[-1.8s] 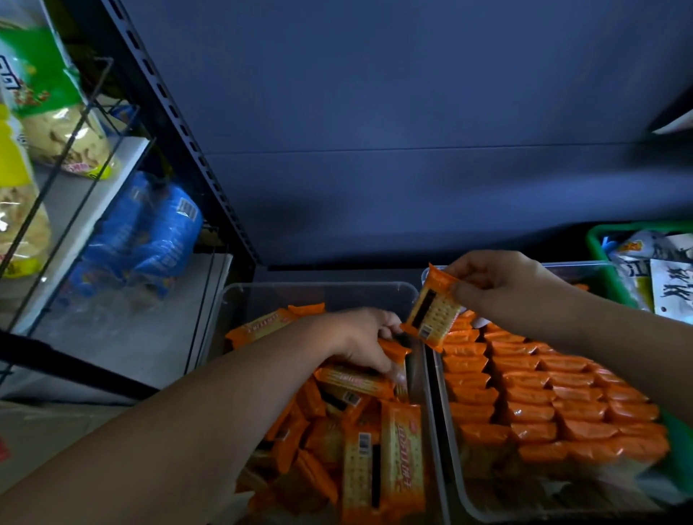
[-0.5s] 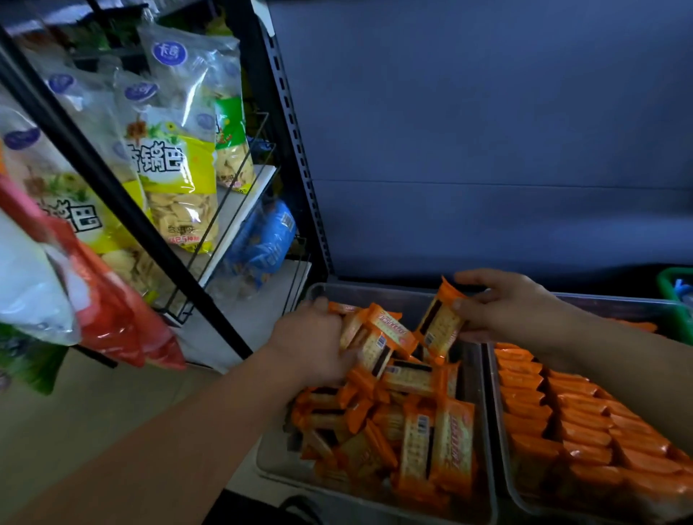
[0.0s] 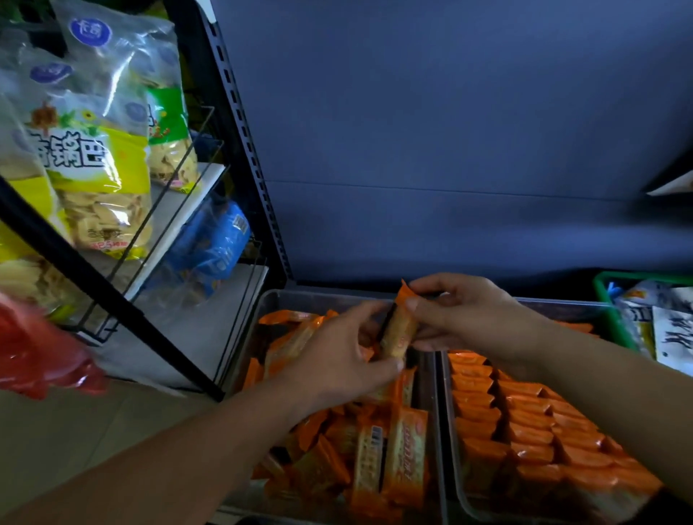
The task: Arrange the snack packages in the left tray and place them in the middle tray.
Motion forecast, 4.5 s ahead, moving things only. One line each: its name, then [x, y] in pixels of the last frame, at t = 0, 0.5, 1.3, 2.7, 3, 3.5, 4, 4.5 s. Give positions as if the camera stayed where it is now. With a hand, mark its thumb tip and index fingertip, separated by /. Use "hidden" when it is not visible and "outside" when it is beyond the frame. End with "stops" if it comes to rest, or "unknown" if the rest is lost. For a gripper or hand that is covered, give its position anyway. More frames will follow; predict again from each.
orange cracker packet: [398, 328] [466, 317] [465, 320] [443, 323] [457, 322] [464, 322] [446, 324] [421, 319]
left hand: [404, 358]/[402, 313] [415, 375]/[402, 332] [404, 388]/[408, 368] [381, 347]/[382, 321] [410, 375]/[393, 346] [410, 383]/[403, 341] [386, 397]/[403, 358] [371, 377]/[386, 350]
right hand: [407, 306]/[403, 291] [462, 306]/[466, 294] [462, 309]/[465, 298] [450, 311]/[445, 304] [464, 312]/[460, 303] [471, 312]/[465, 303] [456, 318]/[452, 304] [441, 319]/[439, 306]

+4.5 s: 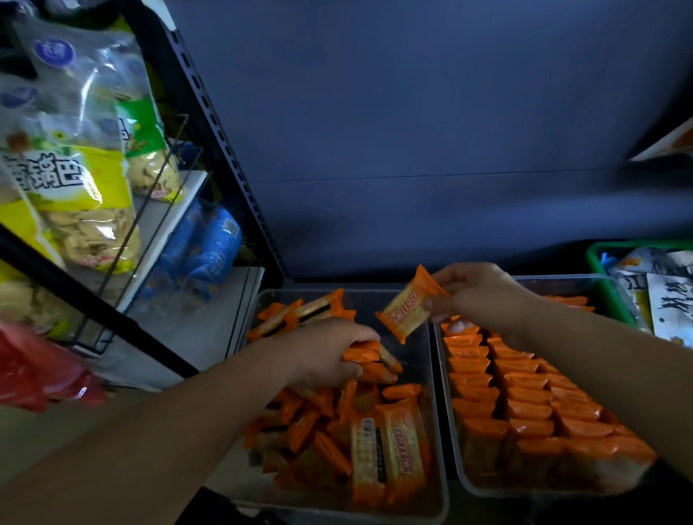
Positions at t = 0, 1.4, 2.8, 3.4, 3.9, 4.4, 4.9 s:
orange cracker packet: [409, 305] [387, 320] [457, 309] [406, 302] [396, 317] [374, 317] hidden
left hand: [365, 367]/[379, 339] [327, 349]/[336, 320] [400, 394]/[399, 364] [349, 322]/[345, 306] [346, 324]/[345, 317] [355, 317]/[356, 309] [348, 341]/[353, 308]
right hand: [429, 304]/[427, 291] [396, 314]/[397, 303] [470, 304]/[467, 292] [417, 299]/[421, 287] [405, 315]/[405, 281] [357, 327]/[358, 306] [363, 318]/[358, 304]

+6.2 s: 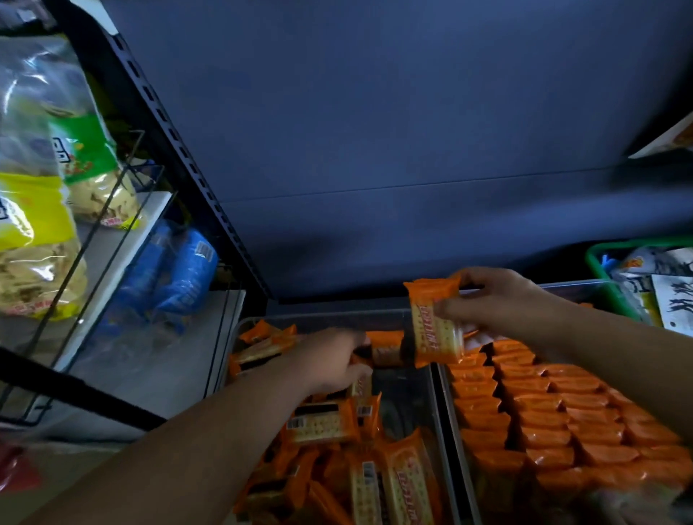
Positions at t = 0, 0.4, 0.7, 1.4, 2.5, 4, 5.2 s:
orange cracker packet: [437, 316] [443, 325] [441, 327] [443, 329] [420, 332] [426, 324] [436, 324]
orange cracker packet: [434, 325] [440, 333] [438, 334] [440, 336] [417, 347] hidden [435, 328]
orange cracker packet: hidden hidden hidden hidden [381, 312] [404, 331] [432, 337]
left hand: [372, 364]/[369, 337] [386, 378]/[366, 361] [401, 385]/[379, 356] [411, 396]/[395, 387] [367, 309]/[375, 305] [400, 312]/[412, 299] [373, 439]/[383, 383]
right hand: [433, 310]/[435, 298] [439, 321]/[439, 306] [436, 324]/[438, 309] [441, 324]/[440, 311] [428, 338]/[418, 317] [418, 325]/[413, 319] [432, 339]/[430, 300]

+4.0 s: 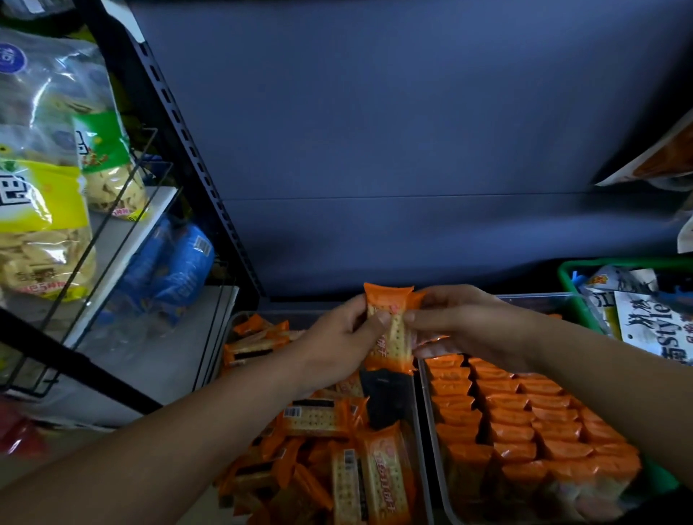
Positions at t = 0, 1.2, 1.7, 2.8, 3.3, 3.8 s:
orange cracker packet: [409, 323] [418, 323] [376, 331] hidden [377, 337] [377, 337]
orange cracker packet: hidden [417, 327] [372, 340] hidden hidden hidden
orange cracker packet: [390, 328] [414, 335] [371, 356] hidden hidden hidden
orange cracker packet: hidden [355, 403] [333, 387] [356, 356] [371, 369] [372, 377]
orange cracker packet: hidden hidden hidden hidden [314, 411] [318, 363]
left hand: [387, 311]/[398, 300] [355, 429]/[367, 379] [333, 399]/[338, 378] [343, 343]/[346, 307] [314, 420]/[318, 396] [316, 360]/[317, 354]
right hand: [403, 323]/[398, 318] [415, 336]/[415, 302] [365, 366]/[369, 321] [357, 344]/[353, 314] [371, 363]/[370, 342] [383, 368]/[378, 348]

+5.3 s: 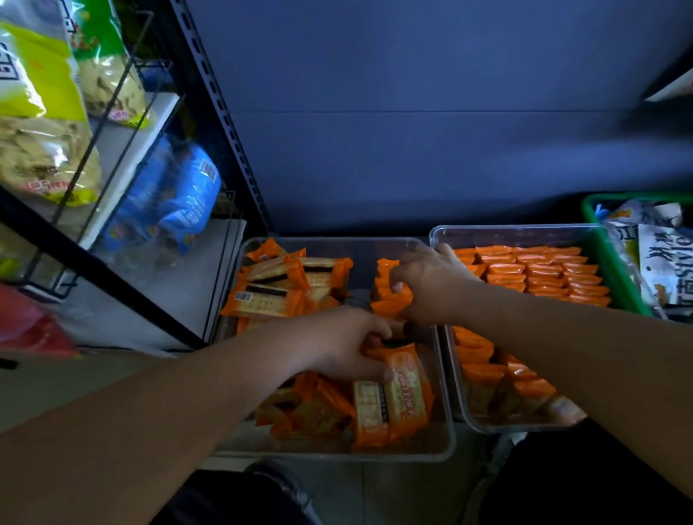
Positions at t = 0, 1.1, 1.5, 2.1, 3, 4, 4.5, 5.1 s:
orange cracker packet: [392, 308] [403, 320] stops
orange cracker packet: [406, 390] [411, 413] [395, 374] [381, 265] [365, 311] [381, 278] [388, 283] [408, 296]
orange cracker packet: [370, 408] [370, 408] hidden hidden [379, 279] [436, 276] [434, 274] [446, 252]
left hand: [396, 371]/[395, 330] [402, 427]/[427, 356] [382, 393]/[391, 358] [332, 295]/[317, 259] [246, 383]/[257, 367] [377, 268]/[373, 233] [375, 273]/[367, 234] [399, 289]/[387, 272]
right hand: [396, 310]/[390, 286] [428, 353]/[423, 342] [417, 339]/[414, 333] [389, 265]/[396, 264] [367, 309]/[372, 298] [429, 275]/[414, 260] [428, 274]/[421, 251] [449, 233]/[438, 258]

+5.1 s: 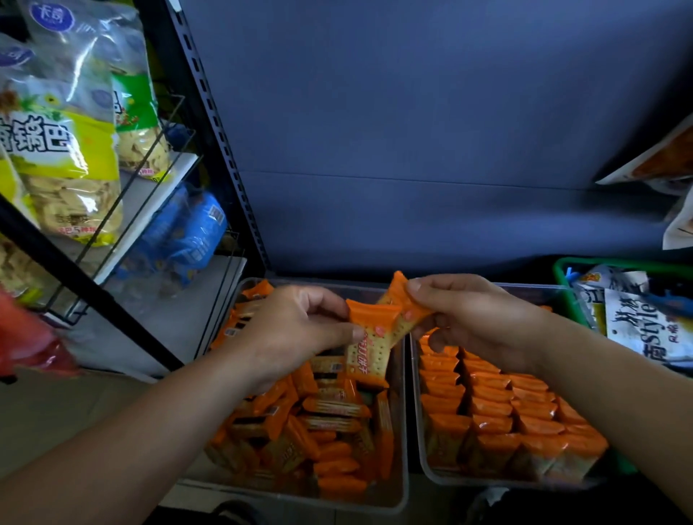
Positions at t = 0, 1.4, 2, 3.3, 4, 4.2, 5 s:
orange cracker packet: [369, 343] [427, 334] [415, 338] [383, 363] [384, 337] [393, 340] [371, 363]
orange cracker packet: [404, 306] [434, 328] [421, 332] [391, 351] [392, 322] [406, 326] [372, 351]
left hand: [361, 336]/[353, 320] [363, 424]/[361, 362] [361, 355]/[348, 347] [363, 408]/[352, 375] [356, 377]/[355, 373] [370, 397]/[355, 386] [361, 417]/[351, 392]
right hand: [405, 290]/[398, 311] [422, 318]/[431, 317] [407, 324]/[417, 320] [380, 361]/[386, 342] [381, 337]/[383, 313] [392, 343]/[400, 324] [363, 377]/[365, 342]

